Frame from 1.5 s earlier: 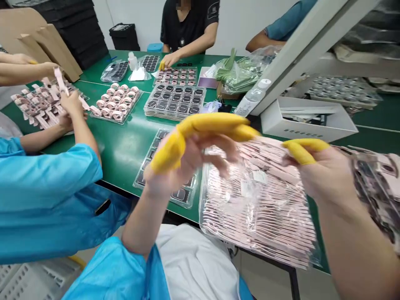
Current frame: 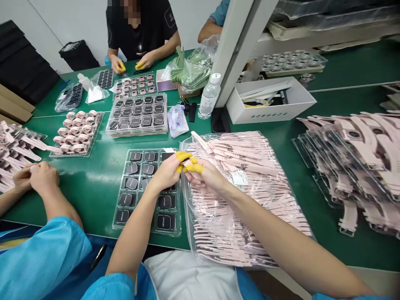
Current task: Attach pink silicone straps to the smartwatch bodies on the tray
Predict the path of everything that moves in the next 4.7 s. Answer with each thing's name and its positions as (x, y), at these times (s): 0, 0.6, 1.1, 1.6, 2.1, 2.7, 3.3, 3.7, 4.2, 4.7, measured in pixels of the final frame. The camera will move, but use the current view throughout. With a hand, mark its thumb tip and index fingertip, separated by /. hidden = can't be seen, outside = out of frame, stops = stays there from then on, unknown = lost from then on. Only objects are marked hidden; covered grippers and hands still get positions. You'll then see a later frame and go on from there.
smartwatch body: (185, 162) (186, 159) (187, 162) (180, 156) (178, 154) (185, 158) (181, 158) (173, 152) (167, 153) (167, 153)
pink silicone strap: (193, 169) (194, 169) (196, 171) (201, 179) (188, 174) (192, 170) (186, 180) (157, 149) (150, 147) (151, 148)
left hand: (179, 167)/(195, 156) (179, 164)/(194, 154) (187, 168)/(192, 158) (188, 160)/(184, 156) (178, 155)/(179, 146) (182, 161)/(192, 151) (184, 162)/(188, 149) (152, 152)/(157, 150) (158, 149)/(162, 149) (149, 159)/(151, 156)
right hand: (185, 168)/(190, 171) (189, 163)/(191, 167) (188, 165)/(192, 166) (188, 155)/(186, 166) (184, 160)/(188, 165) (188, 161)/(190, 162) (185, 158)/(190, 163) (194, 150)/(194, 156) (209, 149)/(207, 146) (210, 149)/(205, 147)

